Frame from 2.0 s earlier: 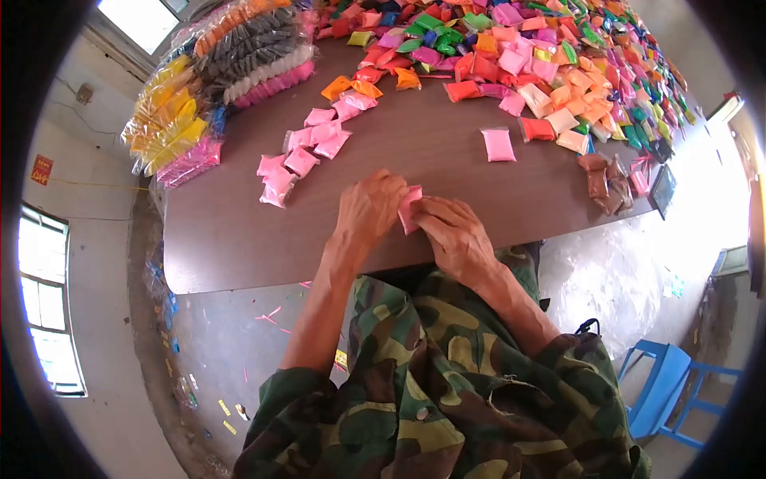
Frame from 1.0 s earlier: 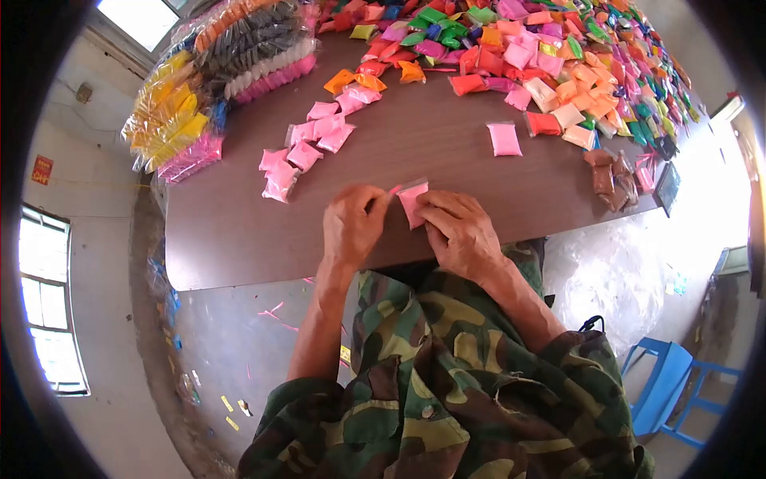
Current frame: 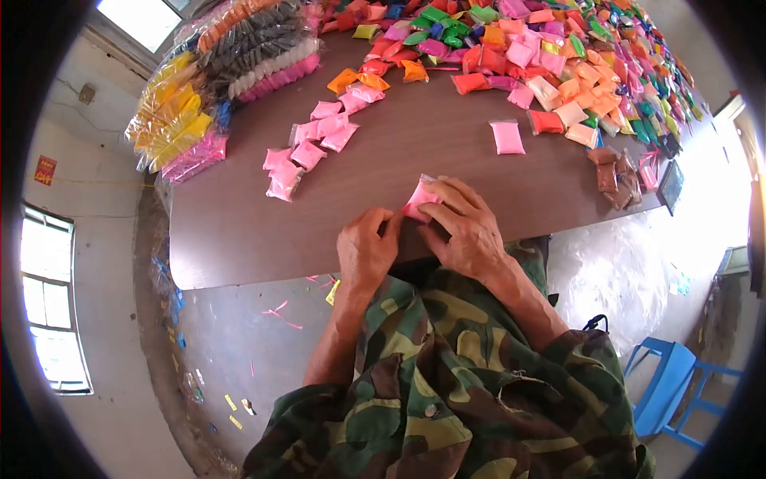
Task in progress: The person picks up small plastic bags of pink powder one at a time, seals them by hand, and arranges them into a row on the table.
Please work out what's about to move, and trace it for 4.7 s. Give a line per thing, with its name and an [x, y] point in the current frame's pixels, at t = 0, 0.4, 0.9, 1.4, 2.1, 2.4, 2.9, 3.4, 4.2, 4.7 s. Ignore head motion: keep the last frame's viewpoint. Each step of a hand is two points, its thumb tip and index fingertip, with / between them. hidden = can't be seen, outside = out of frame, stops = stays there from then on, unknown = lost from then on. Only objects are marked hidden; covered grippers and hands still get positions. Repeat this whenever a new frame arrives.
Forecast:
thin pink pointed tool: [401, 213] [394, 210] [387, 207] [399, 215] [400, 212] [395, 198] [397, 192] [395, 193] [415, 181] [415, 192]
left hand: [392, 214]/[387, 216] [395, 214]/[389, 214] [384, 217]/[378, 219] [395, 218]/[388, 223] [392, 220]/[387, 224] [390, 207]/[385, 209] [390, 198]/[385, 201] [390, 200]/[384, 204] [407, 183]/[401, 186] [404, 196]/[401, 194]
right hand: [427, 225]/[426, 209] [424, 230]/[424, 205] [427, 222]/[426, 206] [423, 218]/[425, 205] [423, 217]/[427, 205] [424, 216]/[428, 208] [426, 216]/[426, 203] [441, 213]/[431, 203] [443, 216]/[434, 209] [428, 231]/[429, 212]

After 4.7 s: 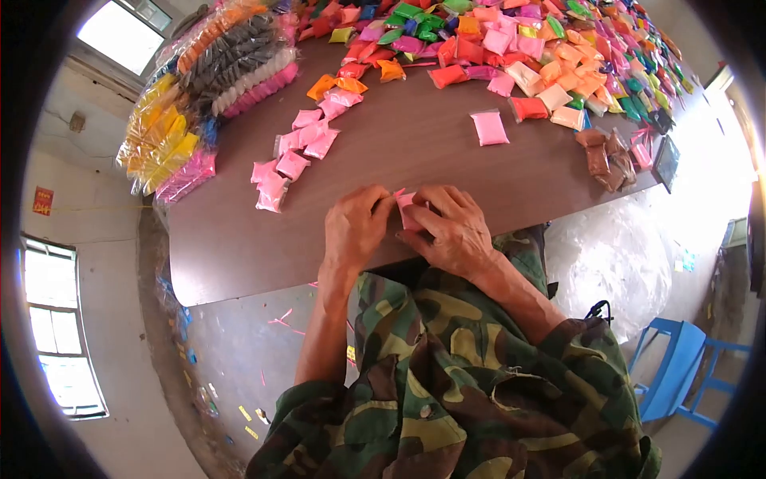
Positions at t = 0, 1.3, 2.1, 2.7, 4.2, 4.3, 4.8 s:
small bag of pink powder: [409, 211] [412, 211] [429, 197] [429, 201] stops
thin pink pointed tool: [399, 193] [414, 186] [390, 195] [416, 190] [396, 201] [403, 203] [398, 197]
left hand: [387, 197]/[385, 196] [408, 183]/[399, 190] [382, 202]/[376, 206] [410, 195]/[406, 199] [395, 207]/[387, 208] [402, 207]/[394, 209] [395, 201]/[387, 203]
right hand: [414, 231]/[412, 212] [417, 224]/[412, 210] [447, 184]/[452, 188] [433, 222]/[433, 208] [431, 226]/[435, 204] [430, 224]/[434, 203] [435, 216]/[437, 204]

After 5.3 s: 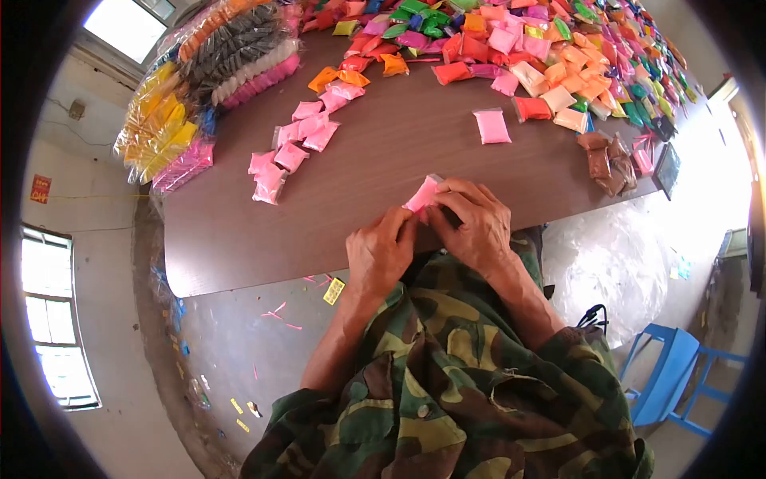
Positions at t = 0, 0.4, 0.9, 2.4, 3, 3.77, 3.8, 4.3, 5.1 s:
small bag of pink powder: [424, 196] [422, 195] [421, 184] [459, 128] stops
small bag of pink powder: [312, 123] [312, 123] [312, 123] [312, 123] [312, 123] [327, 119] [330, 121] [383, 164] [388, 180]
thin pink pointed tool: [390, 191] [384, 191] [377, 189] [377, 191] [371, 190] [323, 198] [323, 198] [325, 197] [379, 173]
left hand: [411, 218]/[406, 216] [404, 208]/[399, 209] [374, 197]/[369, 199] [374, 198]/[368, 201] [367, 198]/[362, 202] [322, 208]/[319, 211] [323, 208]/[319, 212] [323, 207]/[319, 211] [373, 181]/[368, 182]
right hand: [433, 207]/[438, 201] [433, 206]/[437, 201] [424, 209]/[430, 193] [466, 147]/[462, 133] [447, 155]/[446, 130] [341, 108]/[350, 108] [346, 105]/[354, 104] [390, 189]/[383, 183] [395, 209]/[389, 197]

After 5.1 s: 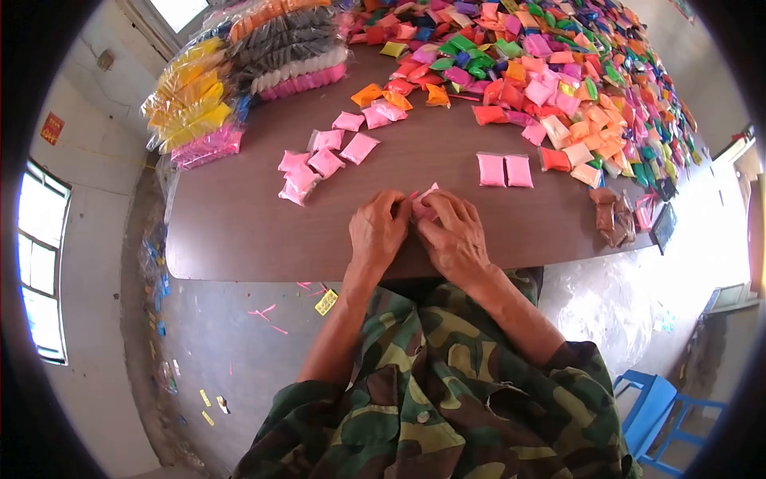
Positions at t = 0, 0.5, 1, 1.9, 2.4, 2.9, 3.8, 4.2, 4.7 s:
left hand: [406, 202]/[401, 202] [409, 195]/[393, 203] [411, 191]/[392, 200] [411, 217]/[408, 213] [414, 226]/[411, 219] [412, 230]/[410, 223] [414, 237]/[416, 224] [414, 236]/[414, 226] [417, 231]/[413, 225]
right hand: [425, 232]/[421, 220] [416, 231]/[419, 214] [418, 232]/[419, 214] [425, 236]/[424, 216] [446, 234]/[434, 204] [441, 233]/[426, 207] [443, 231]/[428, 205] [447, 231]/[438, 204] [446, 230]/[439, 203]

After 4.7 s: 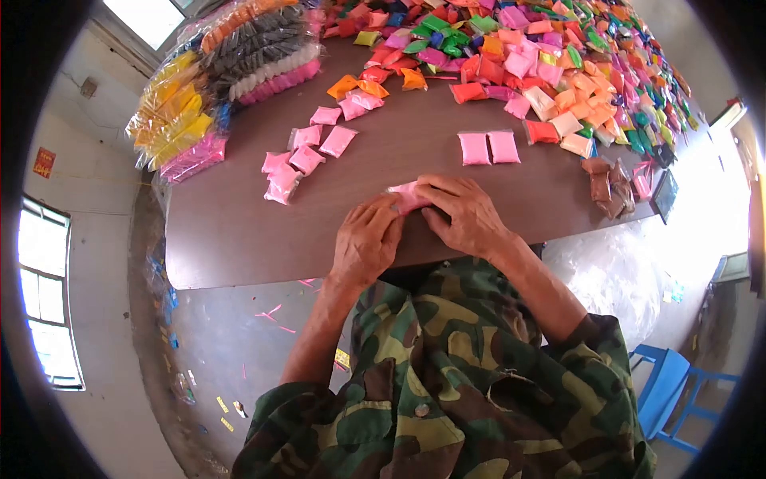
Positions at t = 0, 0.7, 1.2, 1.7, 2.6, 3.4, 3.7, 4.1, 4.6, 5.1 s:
thin pink pointed tool: hidden [397, 198] [402, 190] [413, 204] hidden [391, 199] hidden hidden hidden [414, 229]
left hand: [399, 218]/[395, 213] [394, 206]/[387, 208] [399, 187]/[392, 188] [407, 208]/[399, 207] [403, 213]/[397, 209] [385, 203]/[380, 201] [399, 217]/[397, 211] [403, 220]/[404, 212] [407, 225]/[404, 222] [408, 232]/[407, 229]
right hand: [430, 215]/[420, 188] [422, 223]/[419, 199] [423, 223]/[424, 211] [429, 217]/[431, 205] [427, 214]/[431, 207] [426, 209]/[418, 197] stops

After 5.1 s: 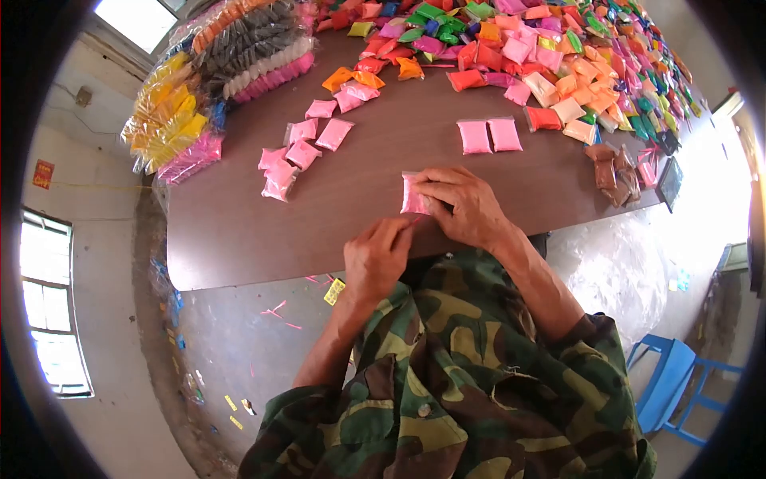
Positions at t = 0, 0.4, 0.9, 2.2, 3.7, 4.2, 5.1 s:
small bag of pink powder: [416, 193] [416, 192] [416, 191] [419, 191] [421, 191] [474, 165] [516, 168]
thin pink pointed tool: [414, 222] [371, 212] [376, 215] hidden hidden [385, 203] [386, 205]
left hand: [409, 225]/[407, 222] [365, 217]/[360, 218] [371, 223]/[364, 224] [409, 209]/[404, 210] [409, 212]/[404, 210] [377, 210]/[373, 214] [382, 211]/[376, 215]
right hand: [430, 200]/[419, 188] [409, 233]/[407, 194] [421, 231]/[407, 192] [429, 212]/[416, 171] [435, 219]/[418, 174] [484, 162]/[480, 151] [534, 168]/[532, 164]

